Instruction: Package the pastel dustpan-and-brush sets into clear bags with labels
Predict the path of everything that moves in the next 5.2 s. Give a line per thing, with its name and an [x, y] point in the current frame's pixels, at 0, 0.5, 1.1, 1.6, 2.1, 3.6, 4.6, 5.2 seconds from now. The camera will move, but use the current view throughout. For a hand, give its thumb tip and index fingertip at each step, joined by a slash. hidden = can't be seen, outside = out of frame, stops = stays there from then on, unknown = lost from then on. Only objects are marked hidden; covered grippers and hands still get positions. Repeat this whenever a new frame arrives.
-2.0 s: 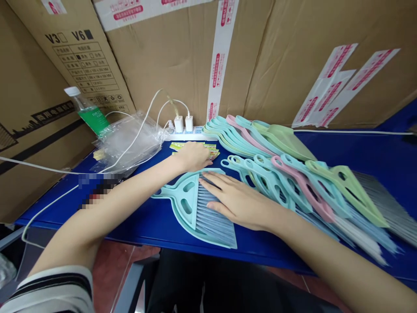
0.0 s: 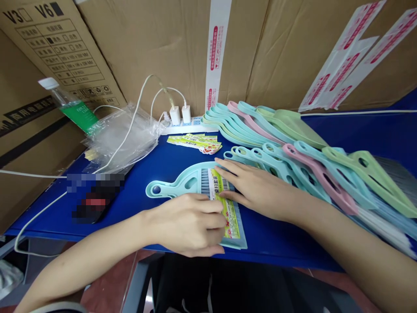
light blue dustpan-and-brush set: [200, 184] [200, 184] [200, 184] [200, 184] [200, 184] [199, 187] [214, 185] [210, 190]
yellow-green printed label: [225, 205] [225, 203] [221, 200] [221, 200] [221, 200] [225, 187] [234, 183] [232, 188]
clear plastic bag: hidden hidden hidden [130, 139] [154, 158] [151, 165] [155, 184] [165, 200]
left hand: [227, 250]/[218, 232] [225, 238]/[212, 224] [146, 151]/[152, 139] [147, 148]/[154, 147] [155, 173]/[164, 181] [173, 187]/[182, 172] [162, 172]/[169, 165] [184, 177]/[186, 173]
right hand: [216, 191]/[212, 170] [216, 185]/[209, 167] [230, 170]/[220, 164] [241, 171]/[222, 161] [231, 168]/[220, 162] [226, 168]/[217, 149] [228, 172]/[224, 165] [226, 176]/[220, 166]

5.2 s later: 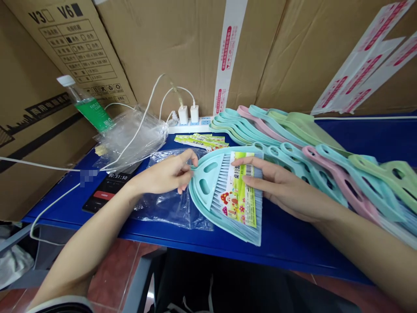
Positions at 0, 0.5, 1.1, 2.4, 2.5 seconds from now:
light blue dustpan-and-brush set: [218, 189] [214, 196] [211, 189] [191, 182] [191, 182]
yellow-green printed label: [240, 189] [235, 195] [232, 191] [210, 181] [210, 181]
clear plastic bag: [173, 197] [186, 192] [179, 189] [194, 190] [194, 190]
left hand: [192, 175]/[194, 171] [209, 172]/[211, 170] [168, 170]/[166, 175] [147, 167]/[148, 172] [147, 167]/[148, 172]
right hand: [235, 176]/[228, 166] [230, 182]/[219, 169] [227, 178]/[217, 162] [226, 191]/[213, 178] [226, 190]/[214, 177]

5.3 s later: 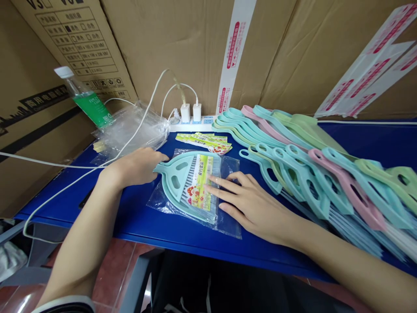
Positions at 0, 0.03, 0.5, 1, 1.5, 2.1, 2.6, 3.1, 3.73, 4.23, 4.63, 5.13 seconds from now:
light blue dustpan-and-brush set: [188, 183] [188, 183] [189, 182] [189, 180] [189, 179] [197, 175] [204, 174] [210, 174] stops
yellow-green printed label: [201, 183] [201, 183] [199, 186] [197, 189] [194, 192] [212, 185] [216, 186] [216, 187] [216, 188] [215, 188] stops
clear plastic bag: [196, 192] [196, 192] [196, 195] [195, 198] [195, 201] [201, 204] [209, 201] [215, 194] [216, 194] [216, 194] [215, 194] [212, 183]
right hand: [219, 202]/[200, 188] [219, 202]/[200, 188] [226, 198]/[215, 177] [231, 194]/[220, 179] [240, 185]/[229, 185] [241, 189]/[237, 199] [255, 197]/[259, 211] [261, 202]/[266, 216] [259, 203]/[263, 217] [270, 216]/[260, 223] [265, 214]/[261, 220] [254, 207]/[247, 211]

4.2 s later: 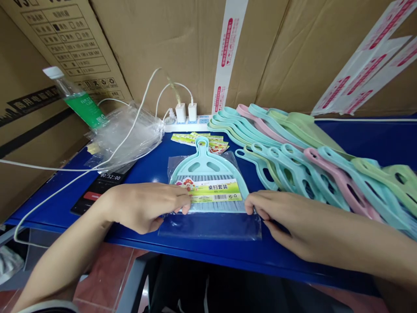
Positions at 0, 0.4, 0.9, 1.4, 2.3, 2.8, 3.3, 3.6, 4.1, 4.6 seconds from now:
clear plastic bag: [210, 197] [209, 196] [206, 185] [207, 183] [207, 182] [206, 181] [207, 180] [207, 180] [212, 183] [212, 182]
left hand: [154, 217]/[184, 222] [164, 215]/[185, 222] [165, 213]/[167, 221] [181, 203]/[175, 212] [186, 195]/[173, 204] [181, 193]/[175, 201] [173, 186]/[191, 189] [176, 190]/[201, 193] [187, 196]/[207, 192] [190, 198]/[207, 192]
right hand: [265, 219]/[255, 225] [260, 216]/[256, 223] [249, 210]/[242, 213] [243, 204]/[255, 219] [237, 194]/[258, 205] [239, 192]/[258, 201] [240, 193]/[254, 195] [242, 191]/[253, 192] [251, 195]/[261, 196] [225, 202]/[214, 199]

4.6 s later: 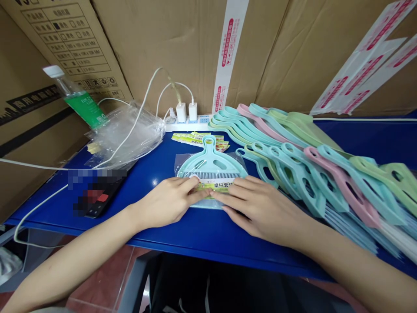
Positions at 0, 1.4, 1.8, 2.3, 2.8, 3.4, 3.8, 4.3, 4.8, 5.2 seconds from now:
left hand: [192, 196]/[209, 191] [195, 191]/[194, 194] [191, 196]/[211, 190] [195, 194]/[203, 191] [186, 191]/[194, 190] [168, 186]/[183, 192] [171, 188]/[170, 199] [170, 187]/[173, 196] [187, 186]/[173, 195] [188, 188]/[173, 194]
right hand: [227, 200]/[215, 198] [232, 195]/[216, 197] [231, 195]/[216, 196] [230, 195]/[220, 198] [238, 191]/[240, 203] [248, 189]/[253, 204] [245, 184]/[268, 207] [246, 181]/[264, 199] [244, 183]/[256, 197] [244, 180]/[246, 193]

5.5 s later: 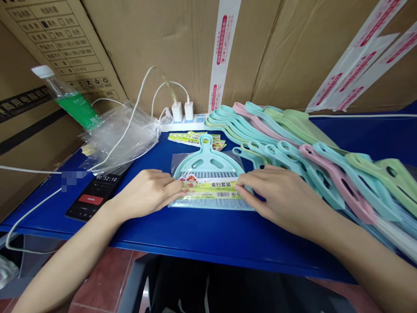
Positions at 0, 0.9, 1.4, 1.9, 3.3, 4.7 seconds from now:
light blue dustpan-and-brush set: [208, 174] [208, 174] [208, 174] [209, 174] [206, 176] [226, 194]
yellow-green printed label: [210, 189] [209, 187] [209, 188] [209, 188] [208, 190] [250, 201]
clear plastic bag: [210, 181] [209, 181] [209, 181] [209, 181] [208, 183] [229, 205]
left hand: [186, 193]/[168, 198] [192, 198]/[197, 191] [185, 192]/[174, 198] [181, 185]/[166, 199] [177, 191]/[166, 199] [178, 224]/[133, 221]
right hand: [238, 182]/[240, 195] [225, 199]/[211, 195] [230, 194]/[220, 199] [237, 193]/[235, 205] [238, 181]/[249, 193] [257, 193]/[237, 179]

